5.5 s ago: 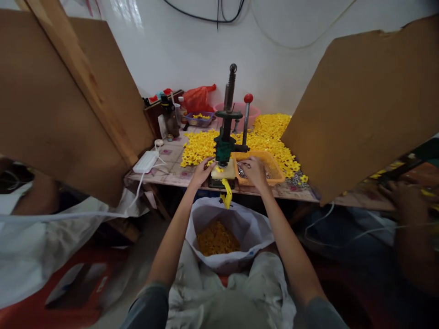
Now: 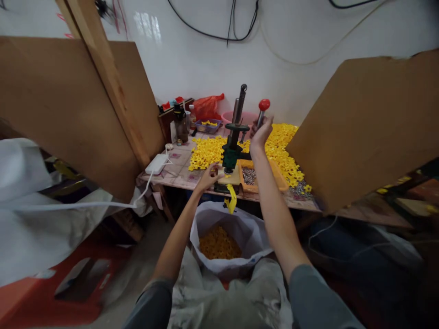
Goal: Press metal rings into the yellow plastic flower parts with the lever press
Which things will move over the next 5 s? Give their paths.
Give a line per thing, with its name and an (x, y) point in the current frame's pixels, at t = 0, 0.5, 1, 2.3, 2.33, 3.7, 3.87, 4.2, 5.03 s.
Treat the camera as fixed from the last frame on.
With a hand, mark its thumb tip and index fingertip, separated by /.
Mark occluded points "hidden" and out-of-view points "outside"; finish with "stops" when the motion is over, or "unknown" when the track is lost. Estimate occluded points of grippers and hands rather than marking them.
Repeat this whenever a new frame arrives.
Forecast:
press lever with red knob: (260, 122) (252, 132) stops
yellow plastic flower part: hidden hidden (205, 166) (225, 176) (225, 176) (226, 176) (226, 176) hidden hidden
yellow plastic flower part: hidden hidden hidden hidden hidden (217, 166) (220, 168) (221, 171) (220, 175)
left hand: (221, 171)/(218, 164) (214, 171)/(212, 167) (211, 166)/(209, 165) (225, 179)/(223, 175) (225, 179)/(223, 175) (219, 169)/(218, 165) (221, 171)/(220, 166) (223, 174)/(222, 169) (224, 180)/(221, 175)

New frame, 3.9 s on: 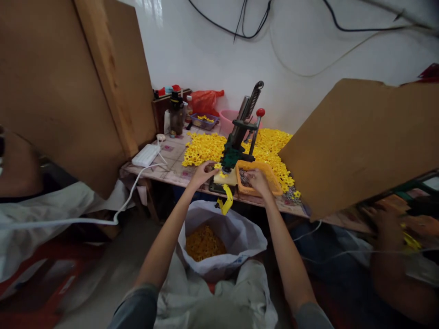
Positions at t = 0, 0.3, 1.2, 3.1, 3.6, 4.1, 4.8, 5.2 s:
yellow plastic flower part: (217, 166) (218, 170) (218, 175) (223, 176) (223, 176) hidden hidden hidden
yellow plastic flower part: hidden hidden hidden (214, 164) (217, 168) (224, 177) stops
left hand: (218, 170)/(216, 164) (220, 174)/(219, 168) (222, 179)/(218, 174) (216, 167)/(214, 162) (220, 170)/(218, 165) (222, 175)/(221, 170) (223, 180)/(222, 175) (221, 172)/(219, 167)

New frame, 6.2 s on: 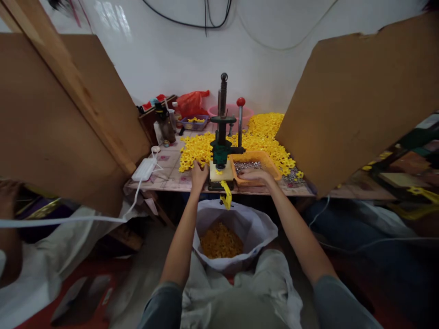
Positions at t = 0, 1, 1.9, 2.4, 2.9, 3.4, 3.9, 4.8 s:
press lever with red knob: (240, 125) (240, 125) (252, 143) (240, 125) stops
yellow plastic flower part: (202, 164) (217, 174) (219, 172) (219, 172) (219, 172) (219, 172) (219, 172) hidden
yellow plastic flower part: hidden hidden hidden hidden hidden hidden (201, 163) (217, 171)
left hand: (205, 164)/(201, 163) (219, 178)/(217, 172) (201, 164)/(201, 160) (205, 168)/(203, 162) (204, 166)/(200, 163) (202, 169)/(201, 165) (204, 162)/(205, 162) (216, 174)/(215, 170)
right hand: (239, 176)/(239, 179) (223, 174)/(222, 175) (257, 121)/(237, 130) (241, 172)/(242, 176) unknown

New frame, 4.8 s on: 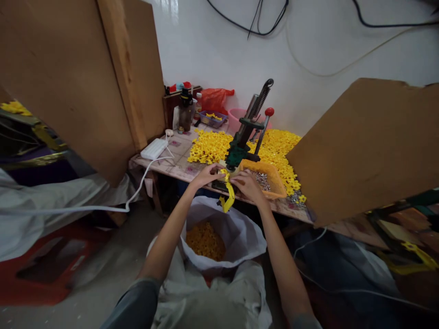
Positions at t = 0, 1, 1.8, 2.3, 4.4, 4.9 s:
left hand: (225, 175)/(224, 170) (229, 177)/(226, 171) (214, 166)/(215, 165) (225, 169)/(224, 164) (215, 161)/(212, 158) (226, 166)/(221, 162)
right hand: (231, 180)/(229, 182) (269, 120)/(259, 124) (248, 180)/(247, 187) unknown

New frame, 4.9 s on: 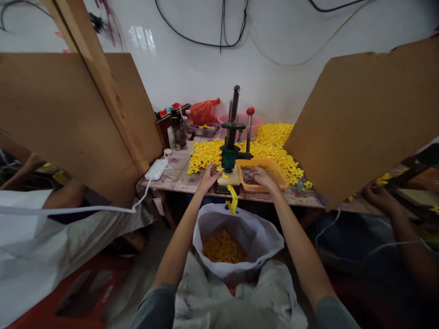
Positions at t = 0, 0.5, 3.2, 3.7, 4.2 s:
left hand: (223, 170)/(219, 167) (224, 172)/(222, 168) (212, 167)/(207, 160) (214, 167)/(210, 162) (217, 167)/(213, 163)
right hand: (250, 174)/(248, 175) (237, 173)/(235, 173) unknown

